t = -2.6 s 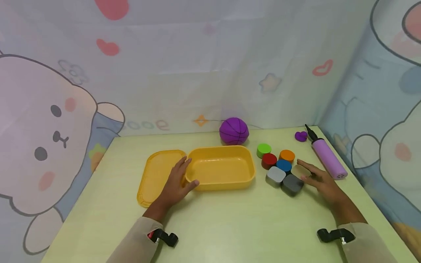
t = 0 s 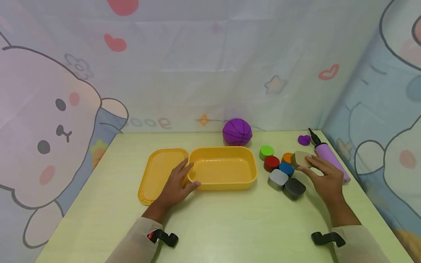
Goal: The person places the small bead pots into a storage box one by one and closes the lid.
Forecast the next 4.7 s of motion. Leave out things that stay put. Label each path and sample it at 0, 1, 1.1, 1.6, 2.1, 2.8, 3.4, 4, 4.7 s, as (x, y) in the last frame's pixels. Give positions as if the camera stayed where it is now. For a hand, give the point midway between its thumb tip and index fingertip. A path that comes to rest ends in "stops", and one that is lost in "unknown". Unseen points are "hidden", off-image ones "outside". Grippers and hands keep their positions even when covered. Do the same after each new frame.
beige-lidded square bead pot: (301, 160) (253, 151) (249, 151) (230, 153) (216, 160) (205, 165) (200, 166) stops
right hand: (296, 161) (252, 151) (247, 151) (228, 153) (214, 159) (204, 163) (203, 163) (206, 160) (230, 154)

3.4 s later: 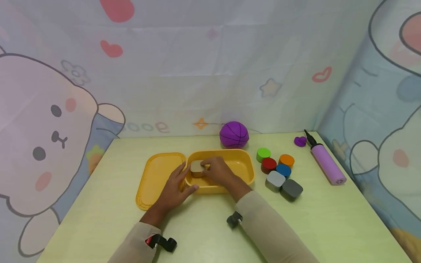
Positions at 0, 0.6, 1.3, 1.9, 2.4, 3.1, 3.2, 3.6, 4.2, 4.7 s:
right hand: (200, 166) (203, 163) (227, 157) (251, 160) (270, 165) (286, 175) (288, 176) (288, 180) (288, 184) (288, 184)

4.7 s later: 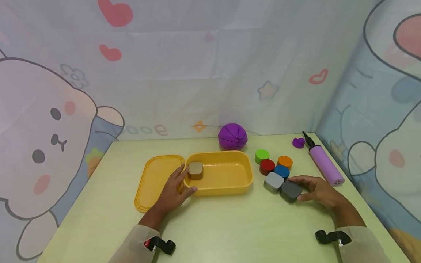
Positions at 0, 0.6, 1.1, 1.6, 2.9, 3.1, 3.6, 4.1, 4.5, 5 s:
dark gray square bead pot: (290, 191) (295, 190) (291, 180) (278, 169) (226, 170) (220, 173) (207, 177) (203, 180) (199, 179) (195, 180)
right hand: (286, 185) (291, 184) (289, 176) (276, 167) (225, 167) (220, 169) (207, 175) (203, 178) stops

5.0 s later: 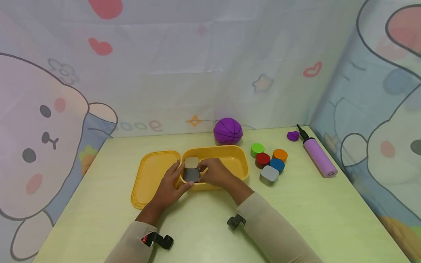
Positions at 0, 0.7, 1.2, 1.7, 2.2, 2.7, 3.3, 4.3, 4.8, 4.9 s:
light gray square bead pot: (269, 175) (269, 175) (269, 175) (269, 175) (269, 175) (269, 175) (269, 174) (267, 175) (267, 161) (266, 159)
right hand: (197, 174) (212, 162) (233, 155) (253, 156) (265, 163) (265, 170) (264, 173) (262, 174) (263, 163) (261, 160)

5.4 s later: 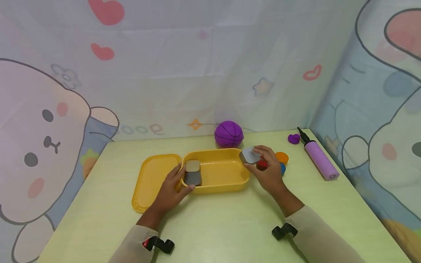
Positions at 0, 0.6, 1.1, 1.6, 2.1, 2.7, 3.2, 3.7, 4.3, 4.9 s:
light gray square bead pot: (250, 156) (229, 157) (222, 159) (213, 163) (209, 166) stops
right hand: (245, 155) (225, 155) (217, 158) (210, 162) (207, 165) (207, 164) (216, 158) (230, 153) (247, 154) (264, 155)

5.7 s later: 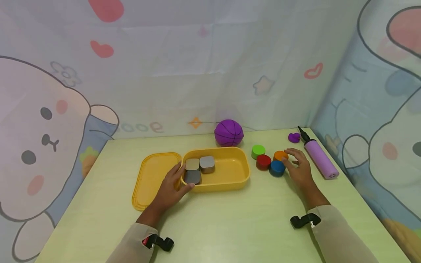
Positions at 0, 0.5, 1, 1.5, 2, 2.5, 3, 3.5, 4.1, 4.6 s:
orange round bead pot: (280, 156) (280, 156) (280, 156) (280, 157) (284, 155) (286, 151) (281, 149) (268, 150) (248, 154) (234, 159)
right hand: (278, 152) (280, 153) (277, 156) (276, 156) (279, 154) (281, 151) (277, 150) (265, 152) (246, 156) (233, 159)

